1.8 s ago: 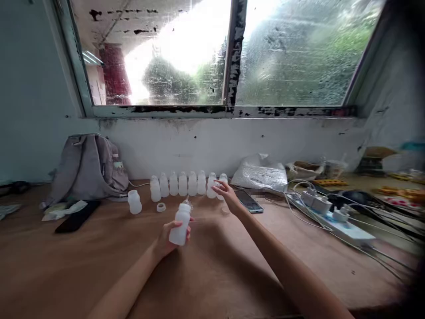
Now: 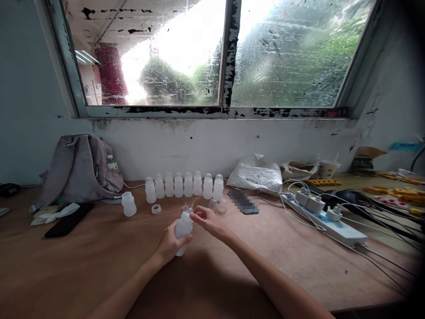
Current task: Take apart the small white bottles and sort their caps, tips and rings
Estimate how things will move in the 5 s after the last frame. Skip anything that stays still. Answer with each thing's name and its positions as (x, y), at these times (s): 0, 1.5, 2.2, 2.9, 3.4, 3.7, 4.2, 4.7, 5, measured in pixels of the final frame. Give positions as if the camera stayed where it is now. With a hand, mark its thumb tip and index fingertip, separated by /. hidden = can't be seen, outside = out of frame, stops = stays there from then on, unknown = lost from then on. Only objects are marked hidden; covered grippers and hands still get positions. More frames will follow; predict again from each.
white bottle body: (183, 232) (183, 227) (189, 220) (191, 208) (189, 211) (165, 190) (141, 198) stops
white screw ring: (187, 214) (178, 209) (174, 224) (178, 222) (176, 221) (176, 221) (176, 221) (176, 221) (182, 215)
clear bottle tip: (187, 207) (175, 201) (168, 225) (170, 227) (172, 228) (172, 228) (172, 228) (172, 228) (179, 221)
left hand: (192, 235)/(189, 229) (177, 214)/(186, 215) (172, 213)/(168, 230) (181, 222)/(175, 211) (178, 202)/(178, 202) (160, 183)/(159, 184) (142, 190)/(141, 192) (156, 199)/(158, 195) (186, 214)/(185, 214)
right hand: (192, 214)/(194, 219) (185, 233)/(181, 227) (198, 224)/(192, 210) (196, 211)/(192, 208) (196, 212)/(193, 206) (198, 209)/(195, 204) (197, 213)/(193, 209) (196, 216)/(191, 213) (191, 220)/(191, 215)

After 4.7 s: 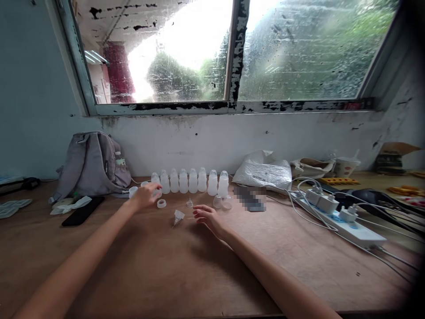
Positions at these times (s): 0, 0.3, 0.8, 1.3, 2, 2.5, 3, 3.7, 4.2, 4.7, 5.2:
white screw ring: (179, 214) (185, 210) (192, 212) (191, 215) (180, 206) (172, 204) (169, 204) stops
clear bottle tip: (176, 221) (182, 215) (191, 206) (194, 217) (201, 209) (198, 204) (196, 203) stops
white bottle body: (155, 182) (155, 182) (155, 182) (155, 182) (155, 182) (155, 182) (155, 182) (155, 182) (160, 186) (193, 210) (200, 212)
clear bottle cap: (155, 175) (155, 175) (155, 175) (155, 175) (155, 175) (155, 175) (155, 175) (155, 175) (157, 176) (176, 204) (185, 219)
white screw ring: (155, 179) (155, 179) (155, 179) (155, 179) (155, 179) (155, 179) (155, 179) (155, 179) (166, 190) (181, 205) (190, 217)
left hand: (161, 194)/(163, 190) (190, 210)/(189, 209) (191, 206)/(192, 206) (196, 215)/(198, 209) (182, 210)/(181, 207) (173, 206)/(174, 203) (170, 206)/(171, 205) (171, 199)/(171, 190) (160, 177)/(158, 172) (181, 207)/(180, 198) (188, 225)/(188, 214)
right hand: (199, 211)/(195, 208) (195, 215)/(194, 211) (196, 214)/(196, 213) (197, 214)/(196, 217) (204, 211)/(202, 206) (200, 204)/(197, 200) (197, 204)/(195, 200) (198, 203)/(197, 198) (200, 201)/(197, 198) (197, 219)/(195, 204) (209, 217)/(201, 205)

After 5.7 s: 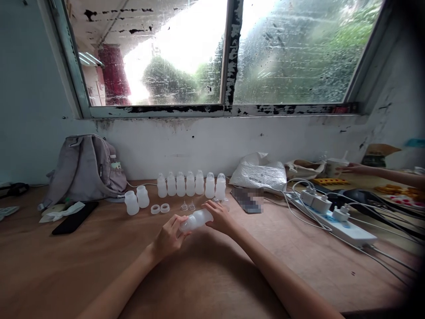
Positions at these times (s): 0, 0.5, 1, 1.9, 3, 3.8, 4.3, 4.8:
white bottle body: (200, 218) (192, 222) (176, 226) (185, 227) (160, 221) (179, 220) (188, 225) (182, 229)
clear bottle cap: (185, 226) (176, 211) (183, 217) (197, 221) (203, 201) (207, 204) stops
white screw ring: (190, 223) (180, 214) (181, 220) (192, 223) (160, 207) (164, 213) (175, 230) (167, 235)
clear bottle tip: hidden hidden hidden hidden (160, 201) (157, 211) (161, 214) (164, 217)
left hand: (188, 233)/(189, 220) (189, 235)/(187, 217) (184, 229)/(181, 219) (189, 233)/(187, 224) (163, 213)/(163, 210) (169, 217)/(173, 211) (179, 238)/(178, 223) (174, 243)/(173, 239)
right hand: (209, 221)/(201, 210) (194, 235)/(194, 220) (195, 227)/(193, 214) (196, 219)/(193, 217) (202, 200)/(205, 194) (183, 225)/(185, 215) (192, 212)/(198, 218) (187, 222)/(189, 222)

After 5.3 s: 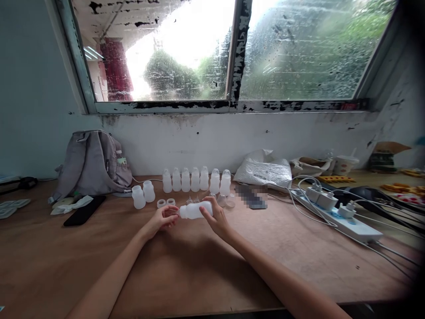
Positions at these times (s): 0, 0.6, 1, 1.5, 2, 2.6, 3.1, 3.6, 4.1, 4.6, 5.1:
white bottle body: (199, 210) (198, 207) (199, 205) (196, 207) (177, 186) (160, 188) stops
white screw ring: (183, 212) (175, 216) (179, 220) (179, 220) (179, 220) (179, 220) (179, 220) (179, 220) (179, 219) (199, 214) (197, 217)
clear bottle tip: (177, 213) (171, 214) (179, 214) (179, 214) (179, 214) (179, 214) (179, 214) (179, 214) (179, 214) (200, 209) (200, 216)
left hand: (179, 217)/(180, 212) (170, 205)/(167, 217) (176, 210)/(171, 219) (178, 204)/(178, 203) (175, 175)/(174, 177) (161, 178)/(160, 179) (162, 180)/(160, 179) (162, 181)/(160, 177) (181, 212)/(178, 210) (204, 215)/(203, 208) (201, 224)/(203, 211)
right hand: (202, 208)/(203, 203) (207, 202)/(205, 202) (208, 201)/(207, 200) (205, 205)/(205, 202) (202, 207)/(204, 200) (200, 212)/(202, 203) (199, 215)/(199, 206) (198, 218)/(198, 208) (202, 215)/(200, 210) (205, 208)/(203, 208) (203, 218)/(202, 216)

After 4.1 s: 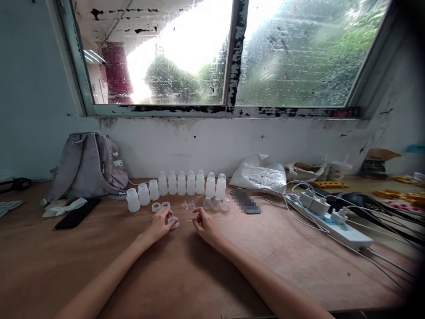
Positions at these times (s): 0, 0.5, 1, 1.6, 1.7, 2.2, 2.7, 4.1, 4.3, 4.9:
white screw ring: (173, 222) (193, 217) (191, 220) (179, 205) (177, 204) (173, 206) (171, 205) hidden hidden hidden
clear bottle tip: (173, 217) (193, 213) (194, 220) (198, 204) (196, 195) hidden hidden hidden hidden hidden
left hand: (175, 215)/(172, 212) (197, 218)/(197, 211) (195, 227)/(197, 214) (181, 208)/(180, 199) (180, 207)/(178, 199) (176, 207)/(174, 198) (174, 207)/(170, 200) (189, 205)/(187, 195) (189, 205)/(190, 197) (182, 203)/(182, 197)
right hand: (196, 218)/(194, 213) (199, 211)/(197, 211) (197, 221)/(196, 220) (199, 208)/(197, 202) (197, 200)/(195, 195) (202, 200)/(198, 198) stops

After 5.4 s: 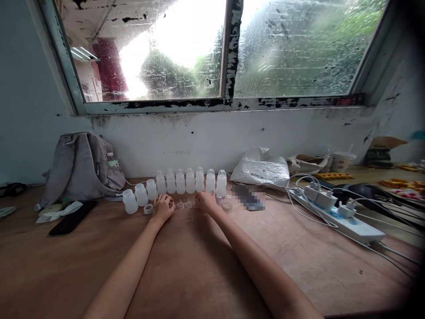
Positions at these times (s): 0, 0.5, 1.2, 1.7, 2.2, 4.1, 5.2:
white bottle with ring and tip: (161, 183) (162, 184) (180, 208) (188, 212) (188, 220) (193, 231) (180, 223)
clear bottle cap: (160, 174) (160, 174) (183, 194) (185, 196) (190, 199) (232, 211) (236, 213)
left hand: (173, 202)/(174, 201) (163, 178)/(159, 171) (184, 200)/(178, 189) (196, 216)/(191, 201) unknown
right hand: (199, 199)/(197, 200) (198, 191)/(196, 189) (185, 183)/(184, 184) (182, 190)/(185, 197) (187, 192)/(191, 200) (224, 205)/(233, 199) (175, 201)/(177, 204)

